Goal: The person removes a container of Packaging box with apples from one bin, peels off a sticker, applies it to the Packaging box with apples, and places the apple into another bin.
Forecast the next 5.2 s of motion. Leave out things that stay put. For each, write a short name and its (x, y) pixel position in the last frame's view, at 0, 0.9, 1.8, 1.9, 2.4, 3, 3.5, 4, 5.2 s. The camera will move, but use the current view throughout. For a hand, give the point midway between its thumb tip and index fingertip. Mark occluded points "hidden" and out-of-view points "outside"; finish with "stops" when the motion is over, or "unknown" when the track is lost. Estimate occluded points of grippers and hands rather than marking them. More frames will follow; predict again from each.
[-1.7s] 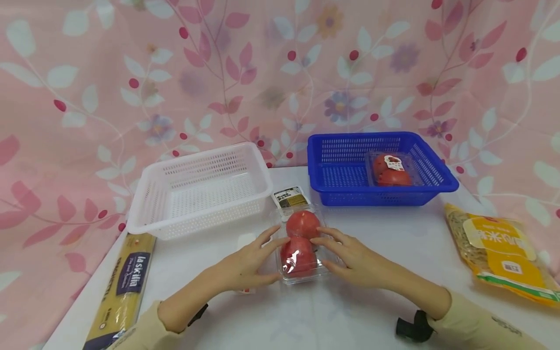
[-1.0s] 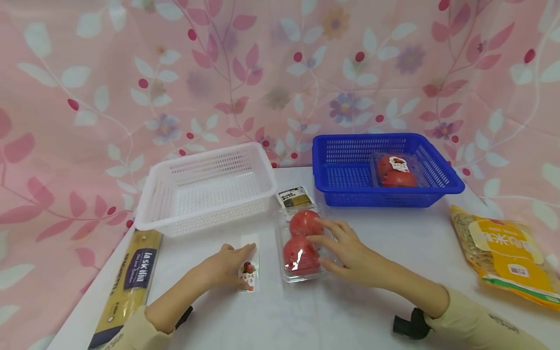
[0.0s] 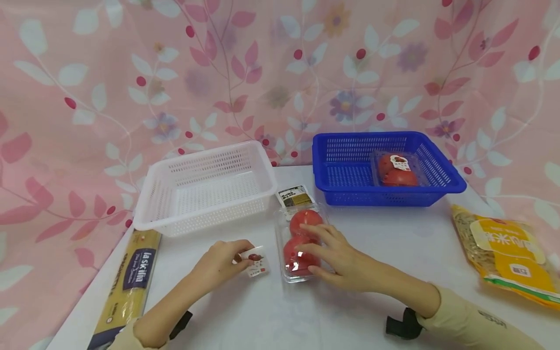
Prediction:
white and red fruit sticker: (255, 262) (282, 261) (288, 269) (288, 271) (301, 250) (308, 230) stops
white sticker backing paper: (250, 259) (277, 255) (280, 248) (278, 248) (258, 267) (247, 265) (244, 248) stops
left hand: (252, 262) (279, 252) (275, 258) (269, 257) (244, 259) (237, 265) (262, 240) (299, 246) (306, 252)
right hand: (300, 262) (277, 250) (292, 266) (292, 269) (304, 242) (309, 220) (307, 222) (306, 222) (303, 230)

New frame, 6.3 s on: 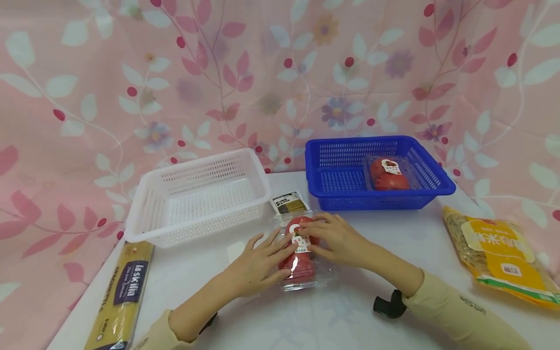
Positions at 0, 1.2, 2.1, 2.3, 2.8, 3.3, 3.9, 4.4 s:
clear plastic box of red apples: (298, 252) (302, 247) (306, 242) (312, 226) (330, 189) (341, 166) (340, 173) (343, 173)
white and red fruit sticker: (300, 238) (303, 238) (309, 232) (314, 215) (330, 179) (341, 153) (341, 161) (342, 166)
left hand: (293, 259) (303, 254) (311, 252) (315, 242) (330, 202) (344, 167) (346, 166) (345, 178)
right hand: (301, 244) (308, 244) (310, 244) (314, 233) (330, 194) (343, 161) (344, 163) (343, 171)

